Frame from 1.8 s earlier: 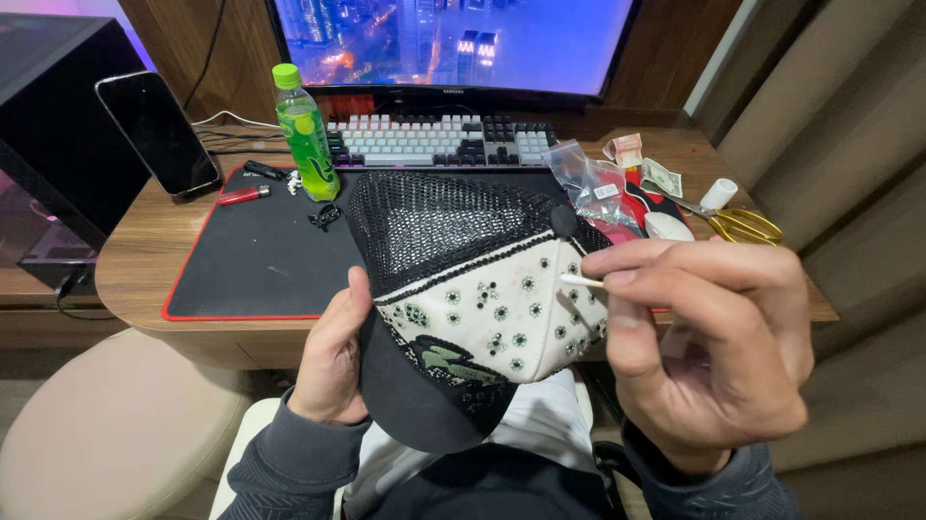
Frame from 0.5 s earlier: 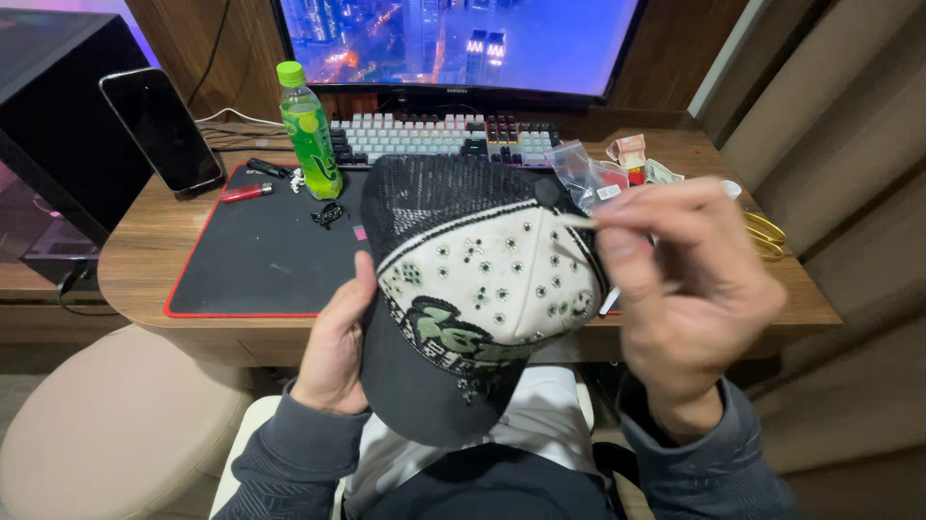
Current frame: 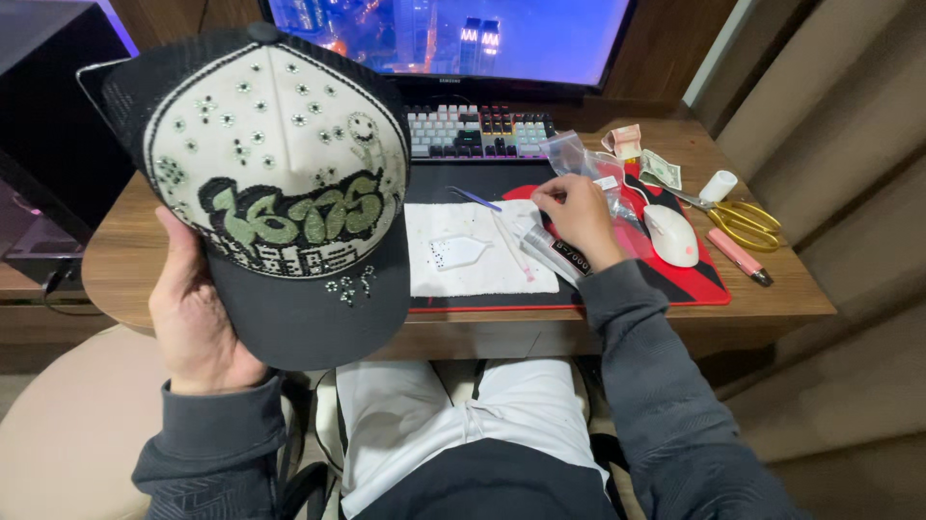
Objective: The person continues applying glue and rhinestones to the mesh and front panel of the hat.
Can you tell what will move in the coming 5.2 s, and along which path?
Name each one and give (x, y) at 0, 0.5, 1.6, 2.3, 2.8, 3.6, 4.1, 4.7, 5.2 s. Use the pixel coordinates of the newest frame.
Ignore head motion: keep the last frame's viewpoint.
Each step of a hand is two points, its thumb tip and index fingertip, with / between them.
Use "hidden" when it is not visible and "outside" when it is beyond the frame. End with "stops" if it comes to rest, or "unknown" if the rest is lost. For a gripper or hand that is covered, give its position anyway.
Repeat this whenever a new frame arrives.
black and white rhinestone trucker cap: (272, 195) (304, 206) (444, 272) (469, 292) stops
B-7000 glue tube: (557, 254) (557, 254) (851, 204) (825, 326) (824, 321) (815, 322) stops
left hand: (168, 212)/(225, 169) (198, 214)/(253, 174) (327, 254)/(392, 241) (368, 278)/(440, 281) (366, 279)/(435, 284) stops
right hand: (534, 193)/(536, 198) (541, 203)/(547, 204) (853, 270)/(838, 146) (718, 319)/(723, 252) (705, 313)/(708, 250) (691, 321)/(690, 253) (685, 327)/(686, 253) (684, 313)/(689, 246) (682, 314)/(690, 252)

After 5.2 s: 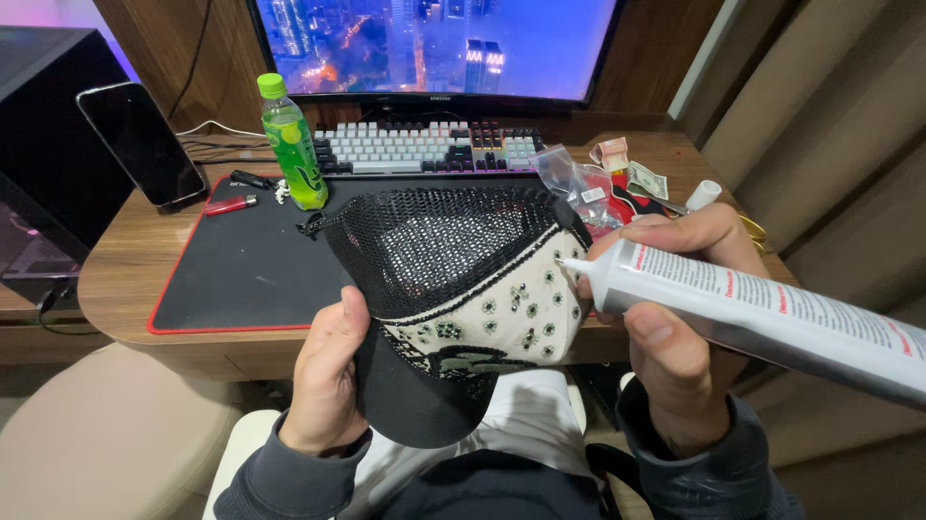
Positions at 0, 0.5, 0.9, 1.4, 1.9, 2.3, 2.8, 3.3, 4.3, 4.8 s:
black and white rhinestone trucker cap: (453, 303) (453, 302) (452, 301) (448, 293) (281, 213) (294, 219) (300, 223) (307, 225) (324, 231) (325, 230)
B-7000 glue tube: (767, 318) (766, 312) (766, 307) (772, 266) (596, 192) (567, 241) (569, 267) stops
left hand: (356, 292)/(422, 298) (354, 290)/(421, 293) (354, 288)/(423, 290) (342, 277)/(407, 281) (183, 232)/(237, 196) (201, 233)/(254, 197) (200, 223)/(264, 197) (204, 224)/(269, 198) (221, 225)/(288, 202) (222, 225)/(285, 201)
right hand: (641, 311)/(652, 254) (640, 310)/(647, 254) (642, 305)/(645, 252) (692, 265)/(671, 224) (581, 196)/(608, 137) (550, 262)/(546, 222) (536, 225)/(537, 219) (534, 229)/(535, 231) (531, 227)/(541, 234) (538, 229)/(542, 222)

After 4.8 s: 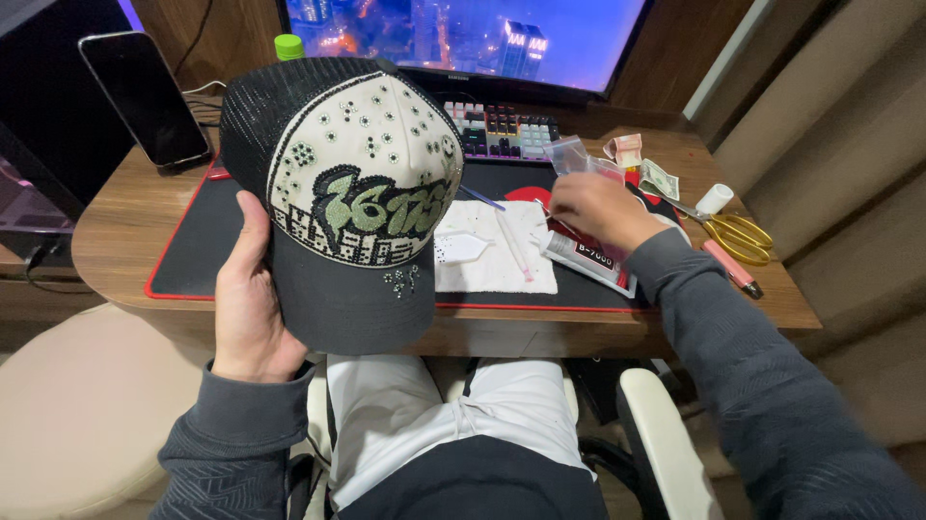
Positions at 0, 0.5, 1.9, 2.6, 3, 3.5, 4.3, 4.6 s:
black and white rhinestone trucker cap: (349, 202) (386, 213) (490, 285) stops
cotton swab: (548, 211) (556, 182) (731, 264) (723, 266) (718, 266) (723, 270) (731, 271) (738, 268)
left hand: (244, 189)/(309, 168) (281, 197)/(347, 183) (388, 261)/(460, 259) (389, 260)/(463, 262) (390, 260)/(464, 260) (391, 261)/(465, 269) stops
right hand: (552, 219)/(557, 212) (560, 192)/(551, 182) (706, 248)/(694, 249) (698, 252)/(686, 253) (689, 254)/(680, 249) (697, 259)/(687, 254) (708, 254)/(694, 255) (715, 254)/(699, 252)

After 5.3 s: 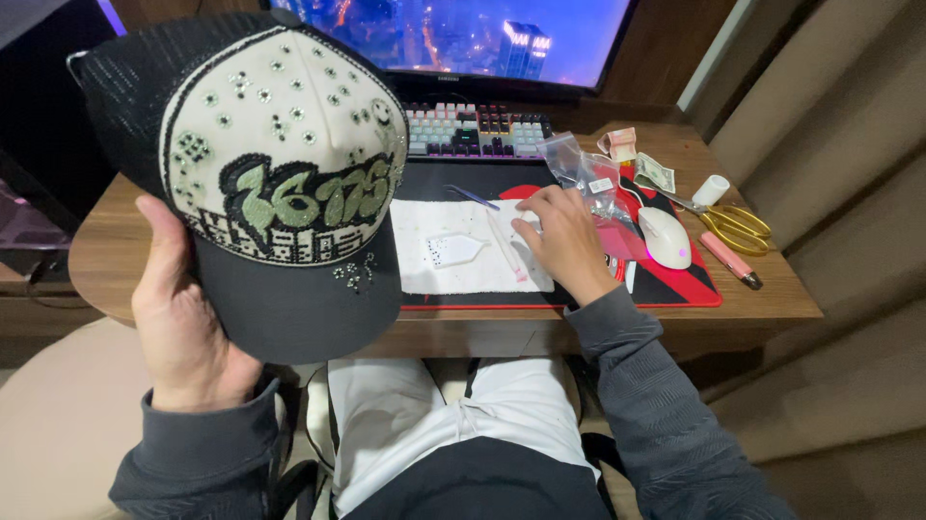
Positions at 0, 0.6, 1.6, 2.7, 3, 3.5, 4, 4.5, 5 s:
black and white rhinestone trucker cap: (263, 185) (269, 178) (279, 181) (400, 236) (451, 266) (466, 273) stops
white rhinestone picker pen with pink end: (506, 248) (510, 180) (471, 186) (616, 144) (682, 152) (758, 182) stops
left hand: (150, 200)/(214, 149) (149, 197)/(215, 148) (159, 201)/(226, 155) (305, 216)/(368, 224) (363, 250)/(428, 253) (371, 261)/(440, 264) (373, 262)/(442, 268) stops
right hand: (515, 222)/(520, 211) (513, 201)/(503, 168) (449, 213)/(451, 225) (593, 153)/(569, 161) (648, 161)/(619, 169) (672, 189)/(648, 188) (661, 190)/(643, 189) stops

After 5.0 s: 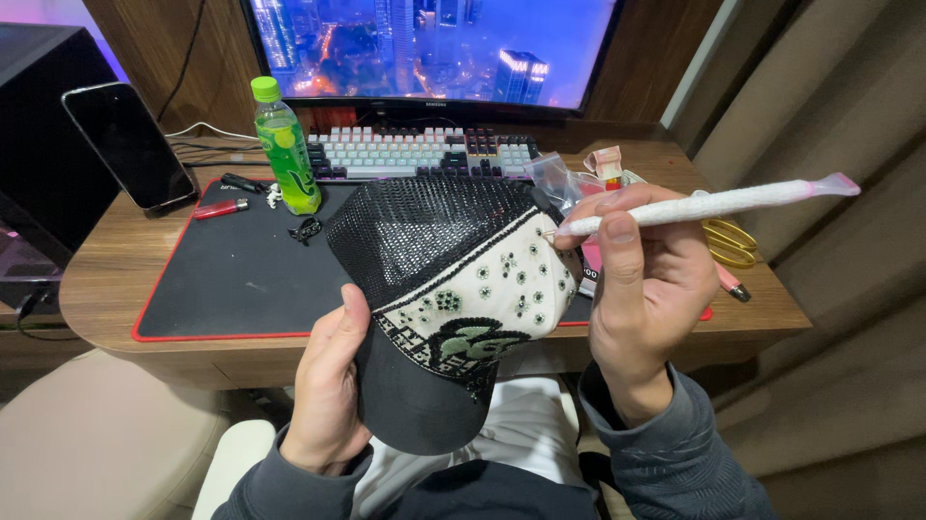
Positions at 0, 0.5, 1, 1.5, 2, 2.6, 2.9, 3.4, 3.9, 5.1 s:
black and white rhinestone trucker cap: (449, 298) (432, 289) (190, 200) (232, 209) (249, 213) (256, 215) (258, 215) (265, 217) (268, 219) (272, 219)
white rhinestone picker pen with pink end: (706, 207) (692, 184) (506, 198) (517, 201) (517, 198) (516, 196) (515, 195) (527, 181) (516, 171) (463, 229)
left hand: (353, 288)/(425, 294) (338, 279)/(398, 279) (76, 237)/(145, 174) (121, 238)/(192, 187) (134, 240)/(200, 191) (145, 240)/(210, 193) (145, 238)/(211, 194) (154, 241)/(217, 194) (160, 239)/(222, 194) (164, 239)/(229, 198)
right hand: (619, 213)/(607, 214) (654, 193)/(626, 187) (483, 215)/(472, 219) (494, 210)/(491, 214) (498, 208)/(485, 208) (519, 188)/(505, 196) (519, 185)/(510, 196) (537, 177)/(526, 192) (494, 194)/(490, 197) (442, 251)/(439, 252)

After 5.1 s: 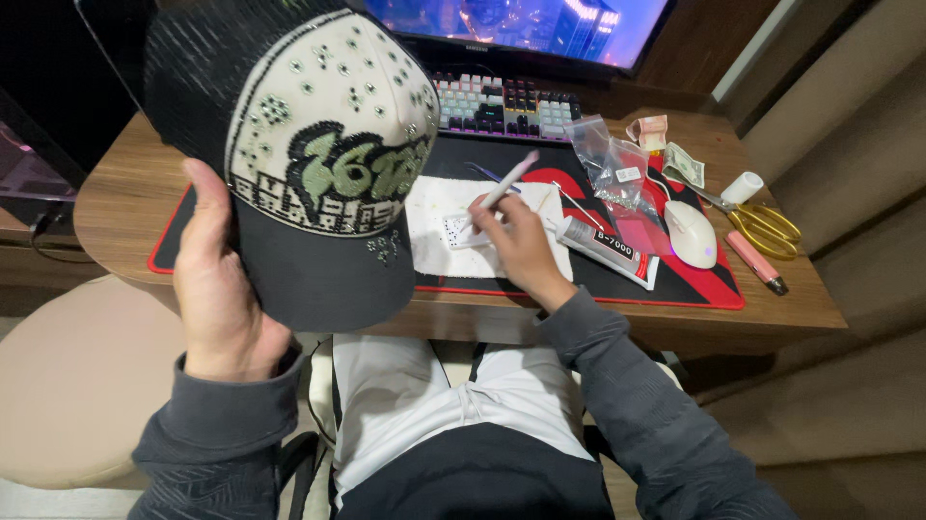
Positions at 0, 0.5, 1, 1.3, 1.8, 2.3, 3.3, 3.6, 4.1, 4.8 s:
black and white rhinestone trucker cap: (311, 156) (472, 239) (507, 264) (506, 264) (506, 265) (504, 262) (506, 264) (504, 265) (371, 177) (319, 155)
white rhinestone picker pen with pink end: (501, 189) (832, 170) (886, 188) (880, 190) (879, 191) (882, 187) (867, 193) (871, 192) (606, 133) (490, 184)
left hand: (195, 165)/(265, 126) (381, 221)/(445, 224) (403, 241)/(477, 250) (404, 243)/(478, 249) (404, 244)/(476, 245) (403, 240)/(476, 249) (404, 240)/(478, 252) (404, 241)/(477, 251) (262, 164)/(340, 149) (207, 164)/(274, 128)
right hand: (476, 210)/(472, 211) (751, 178)/(704, 166) (783, 193)/(739, 185) (768, 197)/(727, 187) (757, 196)/(720, 189) (769, 193)/(728, 184) (746, 196)/(711, 191) (761, 196)/(719, 187) (562, 147)/(549, 145) (466, 203)/(464, 219)

